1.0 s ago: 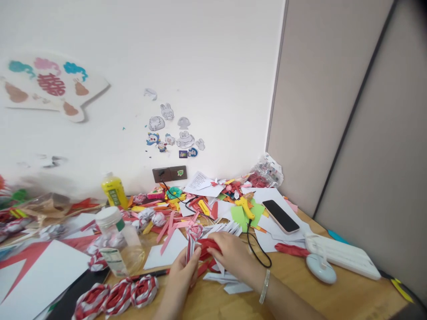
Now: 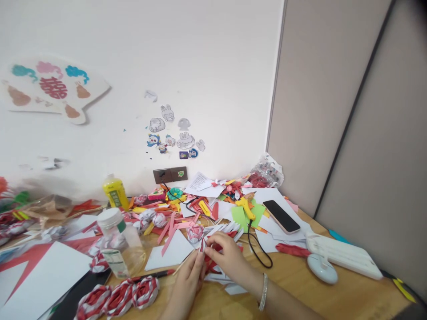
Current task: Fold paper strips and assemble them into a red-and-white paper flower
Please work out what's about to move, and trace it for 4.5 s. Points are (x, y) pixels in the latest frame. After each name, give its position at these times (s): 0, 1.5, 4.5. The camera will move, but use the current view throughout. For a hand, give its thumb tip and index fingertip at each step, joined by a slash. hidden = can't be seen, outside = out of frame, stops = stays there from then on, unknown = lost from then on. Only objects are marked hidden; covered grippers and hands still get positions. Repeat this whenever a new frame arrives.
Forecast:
bundle of red and white folded paper strips: (202, 250) (184, 249) (205, 263)
left hand: (206, 252)/(207, 265) (184, 241)/(191, 248) unknown
right hand: (206, 249)/(206, 249) (202, 272)/(204, 270) (206, 244)/(202, 237)

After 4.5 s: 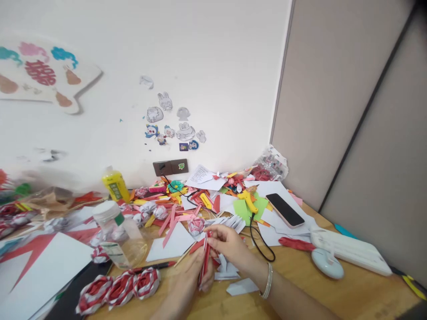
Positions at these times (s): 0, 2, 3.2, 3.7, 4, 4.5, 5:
bundle of red and white folded paper strips: (205, 258) (204, 252) (205, 258) (205, 247) stops
right hand: (206, 239)/(202, 231) (206, 238)/(209, 245) (209, 238)/(211, 244) (208, 236)/(205, 241) (210, 236)/(205, 240) (209, 237)/(203, 232) (206, 239)/(206, 243)

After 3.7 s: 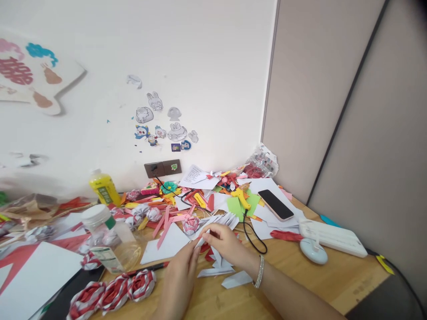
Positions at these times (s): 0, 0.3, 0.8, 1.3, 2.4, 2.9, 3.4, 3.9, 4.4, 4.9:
bundle of red and white folded paper strips: (199, 244) (201, 243) (199, 242) (198, 244) (201, 249) (201, 261) (174, 239) (187, 246) (178, 242) (166, 244)
white folded paper strip: (215, 272) (215, 272) (215, 272) (215, 272) (215, 272) (209, 274) (204, 276) (199, 252) (194, 249) (180, 246)
left hand: (204, 247)/(207, 240) (204, 246)/(207, 243) (204, 243)/(202, 253) (201, 245)/(203, 252) (202, 244)/(208, 254) (205, 249)/(211, 263) (184, 231)/(177, 251) (202, 242)/(201, 247) (193, 236)/(190, 252) (179, 233)/(186, 242)
right hand: (203, 234)/(200, 238) (205, 234)/(200, 238) (204, 235)/(198, 231) (200, 237)/(201, 241) (204, 237)/(202, 240) (199, 244)/(199, 248) (205, 283)/(207, 278) (200, 236)/(196, 235) (222, 226)/(220, 228) (207, 234)/(203, 228)

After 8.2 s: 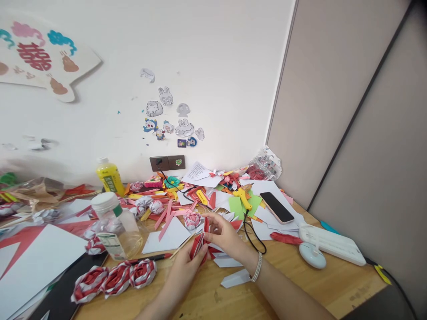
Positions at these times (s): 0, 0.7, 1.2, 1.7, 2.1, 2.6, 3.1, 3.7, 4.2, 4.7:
bundle of red and white folded paper strips: (197, 244) (181, 233) (183, 232) (186, 235) (188, 237) (196, 242) (197, 244) (197, 244) (197, 242) (194, 241)
red folded paper strip: hidden hidden (204, 236) (204, 236) (207, 234) (202, 226) (203, 228) hidden hidden (204, 245)
left hand: (210, 242)/(204, 255) (195, 229)/(193, 242) (195, 229)/(194, 243) unknown
right hand: (202, 236)/(202, 216) (228, 208)/(230, 195) (211, 235)/(212, 237) (205, 238)/(204, 242) (205, 232)/(204, 228) (203, 232)/(203, 234) (204, 237)/(200, 216) (204, 238)/(200, 217) (201, 237)/(201, 217) (205, 232)/(205, 220)

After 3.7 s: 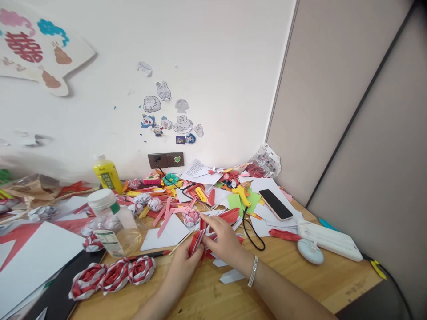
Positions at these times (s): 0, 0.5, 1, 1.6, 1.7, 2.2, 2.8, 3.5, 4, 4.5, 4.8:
bundle of red and white folded paper strips: (196, 241) (196, 239) (193, 238) (182, 233) (181, 232) (181, 232) (180, 232) (186, 234) (191, 236) (195, 240) (196, 242)
red folded paper strip: hidden hidden (203, 242) (192, 233) (191, 232) (190, 232) (189, 232) (196, 236) (200, 232) hidden hidden
white folded paper strip: hidden hidden hidden hidden hidden (205, 235) (203, 234) (206, 236) (204, 242) (206, 244) (208, 247)
left hand: (205, 243)/(200, 252) (207, 239)/(203, 251) (206, 236)/(204, 241) (197, 228)/(192, 228) (196, 228)/(191, 228) (195, 228)/(190, 228) (195, 227)/(189, 228) (201, 231)/(196, 231) (204, 235)/(199, 233) (209, 240)/(206, 244) (210, 241)/(207, 251)
right hand: (203, 235)/(199, 214) (200, 234)/(200, 214) (204, 229)/(204, 217) (210, 235)/(208, 234) (211, 236)/(210, 237) (209, 236)/(208, 242) (209, 235)/(208, 238) (203, 226)/(206, 237) (205, 225)/(212, 236) (208, 226)/(212, 239) (204, 228)/(207, 228)

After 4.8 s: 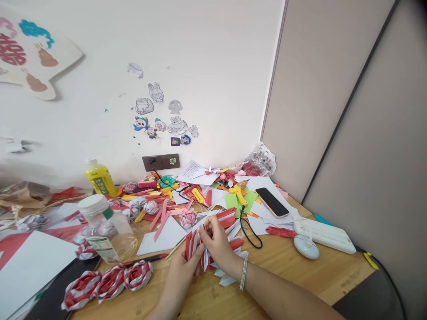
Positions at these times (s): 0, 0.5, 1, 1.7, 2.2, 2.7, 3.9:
left hand: (207, 242)/(204, 253) (204, 242)/(203, 239) (204, 239)/(203, 236) (204, 240)/(201, 236) (205, 241)/(200, 236) (205, 240)/(200, 236) (204, 238)/(203, 249)
right hand: (201, 230)/(204, 229) (200, 227)/(199, 218) (200, 230)/(198, 219) (202, 228)/(200, 219) (204, 226)/(201, 219) (200, 227)/(200, 220) (199, 229)/(196, 218)

